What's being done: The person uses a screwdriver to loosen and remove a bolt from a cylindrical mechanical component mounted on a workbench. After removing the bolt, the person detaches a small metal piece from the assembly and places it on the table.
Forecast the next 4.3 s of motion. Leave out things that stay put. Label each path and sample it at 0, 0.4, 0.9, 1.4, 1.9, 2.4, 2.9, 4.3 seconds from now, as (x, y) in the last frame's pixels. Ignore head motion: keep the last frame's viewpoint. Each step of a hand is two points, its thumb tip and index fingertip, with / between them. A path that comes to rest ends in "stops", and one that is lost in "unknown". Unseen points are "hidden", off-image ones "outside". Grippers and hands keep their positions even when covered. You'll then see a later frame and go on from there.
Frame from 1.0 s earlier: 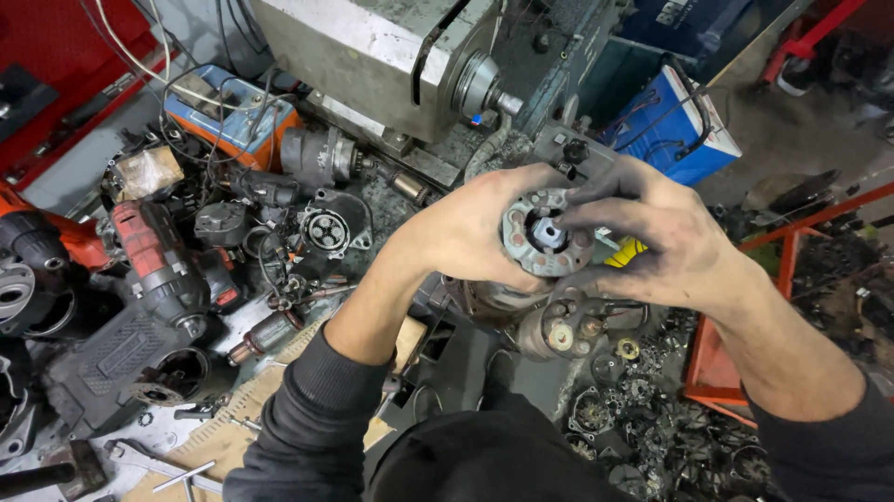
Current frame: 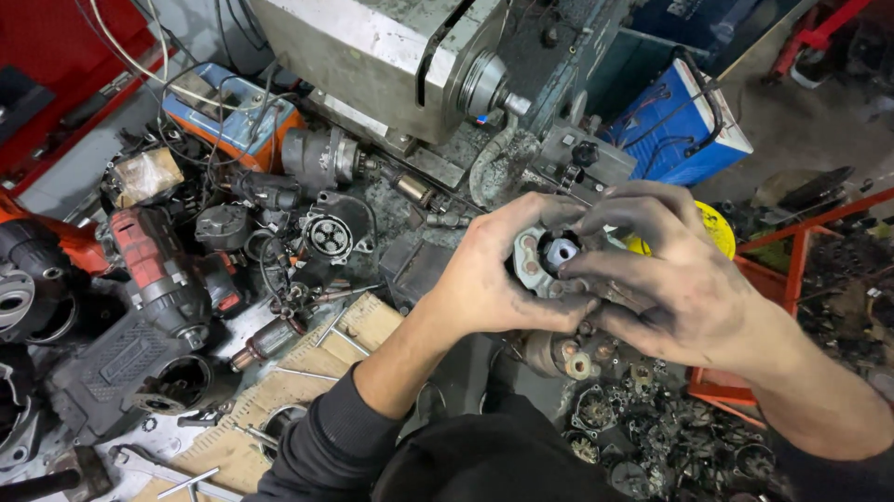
cylindrical starter motor body with brush holder plate: (559, 255) (557, 256) (565, 267) (568, 261) (574, 264) (576, 261) (572, 266) (557, 265)
left hand: (580, 312)/(580, 219) (580, 315)/(579, 225) (577, 315)/(580, 241) (578, 318)/(573, 234) (584, 321)/(584, 244) (588, 317)/(588, 234) (579, 321)/(592, 234) (585, 292)/(541, 210)
right hand: (602, 322)/(570, 272) (606, 315)/(573, 275) (621, 278)/(599, 266) (640, 273)/(585, 201) (612, 260)/(550, 187) (601, 244)/(567, 191) (607, 266)/(581, 248) (605, 291)/(591, 202)

